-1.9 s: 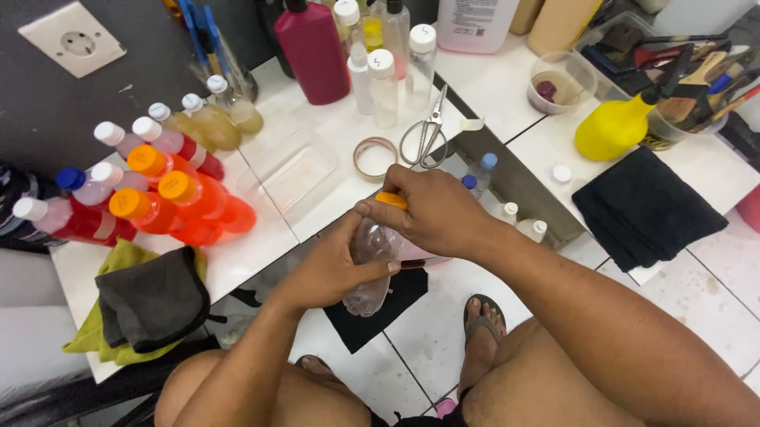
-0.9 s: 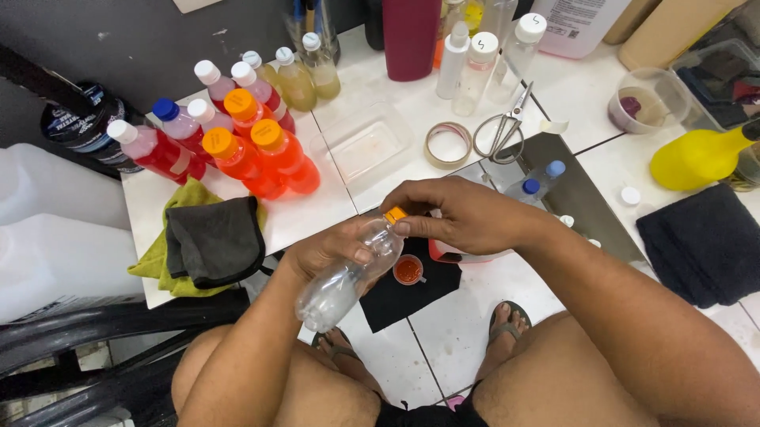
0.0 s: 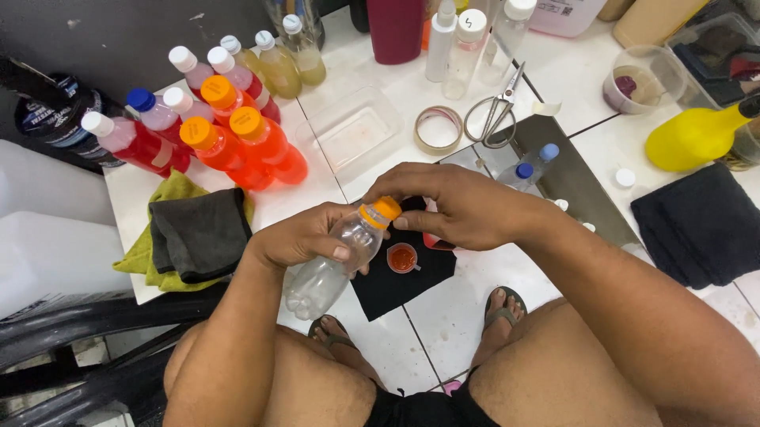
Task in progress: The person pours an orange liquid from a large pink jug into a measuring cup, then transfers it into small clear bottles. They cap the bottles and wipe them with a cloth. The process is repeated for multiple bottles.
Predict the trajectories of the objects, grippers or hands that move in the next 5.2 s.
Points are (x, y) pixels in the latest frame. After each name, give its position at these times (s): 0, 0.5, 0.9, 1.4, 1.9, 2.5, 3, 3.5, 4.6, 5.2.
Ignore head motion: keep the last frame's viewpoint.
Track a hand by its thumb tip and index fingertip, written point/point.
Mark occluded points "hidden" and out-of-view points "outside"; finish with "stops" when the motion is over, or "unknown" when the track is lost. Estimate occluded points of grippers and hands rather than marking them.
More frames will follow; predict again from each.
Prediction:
clear plastic bottle: (334, 263) (345, 182) (343, 166) (341, 157) (342, 154) (342, 154) (342, 154) (336, 142) (318, 111) (319, 109)
orange bottle cap: (386, 209) (413, 156) (400, 159) stops
clear measuring cup: (401, 257) (401, 257) (401, 257) (401, 257) (401, 257) (399, 258) (398, 263) (405, 222) (341, 35) (324, 37)
left hand: (359, 258)/(384, 235) (371, 193)/(345, 153) (371, 182)/(338, 143) (369, 172)/(334, 134) (370, 183)/(302, 126) (398, 266)/(383, 262) (371, 213)/(337, 213) (364, 162)/(325, 135) (336, 128)/(300, 102) (337, 128)/(299, 100)
right hand: (395, 215)/(368, 195) (417, 173)/(412, 142) (408, 173)/(403, 159) (412, 173)/(406, 163) (401, 218)/(406, 214) (404, 262)/(415, 267) (413, 265)/(409, 274) (432, 219)/(427, 230) (347, 5)/(371, 25) (326, 9)/(357, 15)

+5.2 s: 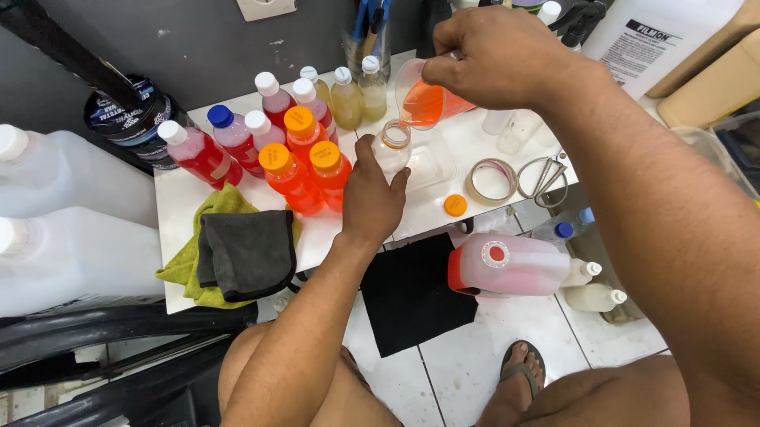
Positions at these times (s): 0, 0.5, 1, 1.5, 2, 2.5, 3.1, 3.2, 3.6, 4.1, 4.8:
clear measuring cup: (432, 95) (425, 99) (431, 90) (433, 84) (429, 85) (427, 87) (426, 87) (425, 89) (413, 86) (401, 82) (392, 107)
right hand: (436, 68)/(462, 77) (418, 66)/(444, 75) (402, 59)/(439, 65) (414, 49)/(446, 57) (410, 53)/(443, 54) (408, 60)/(434, 53) (401, 69)/(427, 51) (401, 71)/(426, 53) (401, 84)/(413, 59) (403, 100)/(410, 74) (393, 122)/(395, 96)

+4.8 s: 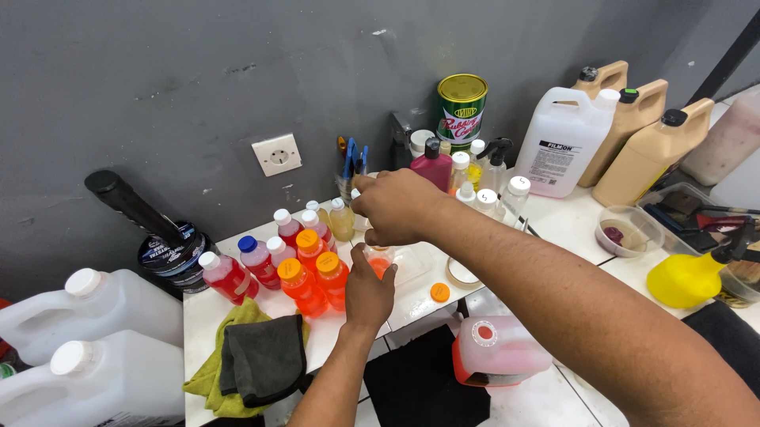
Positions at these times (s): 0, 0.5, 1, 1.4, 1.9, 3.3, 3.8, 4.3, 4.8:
clear plastic bottle: (378, 261) (376, 261) (375, 256) (374, 257) (376, 289) stops
clear measuring cup: (366, 224) (360, 226) (384, 222) (393, 217) (402, 211) (434, 409) stops
large pink jug: (500, 350) (500, 350) (500, 350) (500, 350) (500, 350) (500, 350) (500, 350) (502, 345) (507, 387)
left hand: (393, 268)/(364, 246) (391, 267)/(362, 246) (389, 267)/(360, 247) (389, 267)/(358, 247) (396, 273)/(345, 243) (406, 402)/(411, 383) (424, 397)/(422, 378) (468, 358)/(460, 346) (456, 386)/(465, 391)
right hand: (368, 234)/(368, 216) (361, 239)/(362, 220) (372, 218)/(389, 208) (384, 203)/(405, 212) (420, 196)/(419, 208) (447, 412)/(450, 414) (471, 410)/(474, 409) (507, 342)/(503, 324) (494, 388)/(491, 371)

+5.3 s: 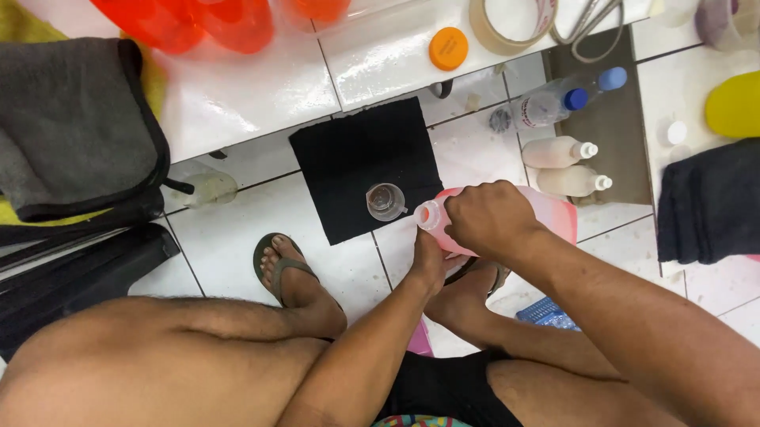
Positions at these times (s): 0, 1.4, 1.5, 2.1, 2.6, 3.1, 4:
large pink jug: (499, 221) (499, 228) (500, 228) (497, 225) (491, 222) (477, 216) (482, 157)
left hand: (424, 206)/(442, 209) (428, 217)/(457, 224) (428, 217)/(457, 224) (425, 217)/(451, 221) (420, 216)/(443, 217) (413, 222)/(433, 219) (414, 184)/(423, 161)
right hand: (457, 229)/(469, 222) (432, 211)/(440, 222) (432, 210)/(440, 221) (431, 210)/(440, 221) (433, 214)/(441, 221) (444, 233)/(460, 217) (505, 179)/(504, 141)

